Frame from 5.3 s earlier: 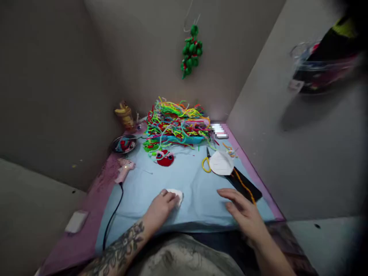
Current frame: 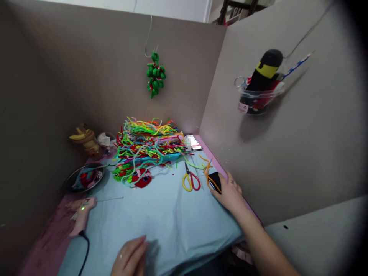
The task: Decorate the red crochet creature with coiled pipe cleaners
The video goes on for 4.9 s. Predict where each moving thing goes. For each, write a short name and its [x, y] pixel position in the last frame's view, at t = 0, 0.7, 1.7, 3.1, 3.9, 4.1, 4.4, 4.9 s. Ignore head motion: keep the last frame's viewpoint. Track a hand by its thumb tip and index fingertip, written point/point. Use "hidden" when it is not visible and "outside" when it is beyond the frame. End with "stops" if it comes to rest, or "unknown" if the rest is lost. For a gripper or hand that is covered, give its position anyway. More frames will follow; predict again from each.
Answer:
teal pipe cleaner: [137, 162] [134, 159] [132, 189] [143, 242] [144, 242] [149, 244] [176, 229] [173, 232]
red crochet creature: [142, 178] [142, 178] [151, 199] stops
right hand: [214, 188]/[218, 174] [173, 200]/[170, 200] [160, 194]/[152, 191] [198, 197]/[196, 199] [148, 237]/[150, 238] [146, 243]/[146, 239] outside/[131, 243] outside/[120, 244]

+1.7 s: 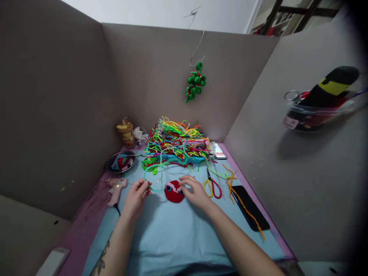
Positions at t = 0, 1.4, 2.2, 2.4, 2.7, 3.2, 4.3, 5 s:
teal pipe cleaner: [160, 178] [168, 226] [169, 226] [173, 229] [199, 225] [197, 226] [174, 251] [174, 183]
left hand: [150, 182]/[148, 184] [139, 225]/[140, 224] [158, 238]/[159, 220] [166, 235]/[170, 232] [172, 223]/[169, 236] [164, 224]/[165, 233] [148, 225]/[152, 219] [165, 156]/[167, 153]
right hand: [184, 189]/[177, 185] [225, 201]/[221, 203] [177, 221]/[175, 225] [175, 226]/[172, 224] outside/[158, 223] outside/[156, 219] [216, 171]/[211, 170] [183, 160]/[175, 159]

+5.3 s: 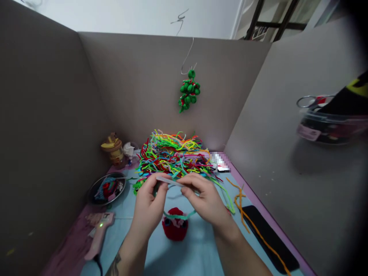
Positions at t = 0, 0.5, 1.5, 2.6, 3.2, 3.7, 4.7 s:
teal pipe cleaner: [178, 217] [194, 234] [194, 228] [189, 225] [187, 216] [185, 207] [186, 215]
translucent glue stick: [169, 182] [180, 171] [173, 170] [164, 178] [162, 182] [159, 187] [161, 184]
left hand: [167, 183]/[170, 181] [180, 184]/[182, 180] [181, 183]/[184, 183] [184, 184]/[185, 184] [179, 179]/[181, 184] [180, 183]/[180, 183] [177, 186]/[183, 185]
right hand: [182, 187]/[175, 184] [189, 184]/[183, 178] [190, 183]/[185, 179] [193, 182]/[183, 176] [192, 185]/[179, 179] [189, 182]/[183, 178] [183, 190]/[180, 187]

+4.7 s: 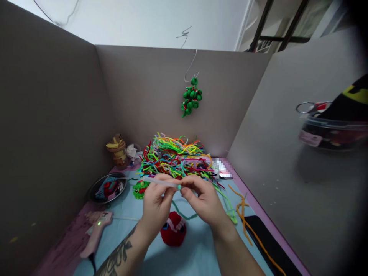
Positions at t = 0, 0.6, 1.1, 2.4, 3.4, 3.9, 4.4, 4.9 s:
teal pipe cleaner: [183, 215] [186, 219] [188, 218] [176, 200] [181, 189] [179, 188] [179, 186] [179, 193]
translucent glue stick: [160, 182] [169, 179] [169, 176] [159, 176] [162, 183] [161, 186] [162, 177] [163, 175]
left hand: [175, 185]/[181, 184] [180, 186]/[181, 182] [178, 183]/[180, 186] [174, 177]/[174, 184] [179, 189]/[177, 184] [173, 181]/[177, 184] [180, 183]/[180, 184] [180, 178]/[178, 182]
right hand: [181, 189]/[178, 186] [184, 185]/[184, 183] [186, 180]/[186, 178] [181, 186]/[179, 186] [185, 188]/[179, 186] [185, 185]/[180, 186] [187, 181]/[181, 179] [185, 181]/[178, 182]

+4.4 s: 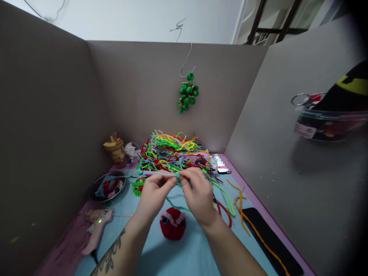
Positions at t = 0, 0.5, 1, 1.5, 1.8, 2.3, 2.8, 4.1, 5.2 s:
teal pipe cleaner: [177, 182] [177, 188] [176, 191] [177, 191] [178, 182] [182, 178] [180, 176] [175, 179] [174, 177]
translucent glue stick: [159, 173] [160, 171] [159, 171] [158, 171] [161, 174] [168, 167] [164, 170] [157, 175] [160, 173]
left hand: [177, 179]/[177, 180] [177, 174]/[176, 178] [170, 170]/[170, 174] [174, 175]/[175, 177] [174, 177]/[177, 177] [175, 179]/[179, 177] [176, 179]/[178, 179] [171, 176]/[178, 177] [171, 176]/[174, 175]
right hand: [184, 177]/[178, 175] [182, 177]/[175, 178] [194, 188]/[183, 186] [186, 176]/[181, 177] [180, 179]/[177, 177] [187, 173]/[184, 178] [185, 175]/[181, 174] [178, 177]/[172, 179] [178, 178]/[175, 175]

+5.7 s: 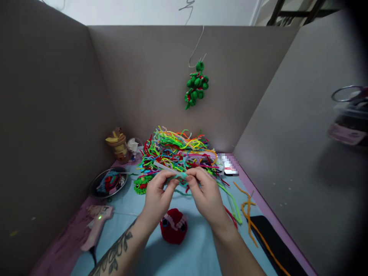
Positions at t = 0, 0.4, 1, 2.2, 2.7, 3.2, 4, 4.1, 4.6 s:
teal pipe cleaner: [183, 177] [181, 177] [178, 183] [177, 187] [177, 188] [184, 182] [181, 182] [180, 182] [176, 182]
translucent glue stick: [168, 169] [167, 170] [160, 177] [159, 182] [158, 184] [167, 173] [162, 176] [163, 173] [158, 177]
left hand: [177, 180]/[179, 177] [178, 182]/[179, 179] [176, 180]/[176, 191] [172, 184]/[178, 184] [175, 185]/[181, 186] [178, 186]/[178, 185] [177, 181]/[177, 189] [176, 180]/[175, 189] [173, 177]/[172, 185]
right hand: [188, 176]/[184, 179] [187, 175]/[184, 177] [182, 181]/[179, 182] [178, 189]/[175, 182] [182, 187]/[177, 185] [192, 180]/[188, 183] [187, 182]/[185, 185] [186, 183]/[184, 188] [182, 186]/[180, 186]

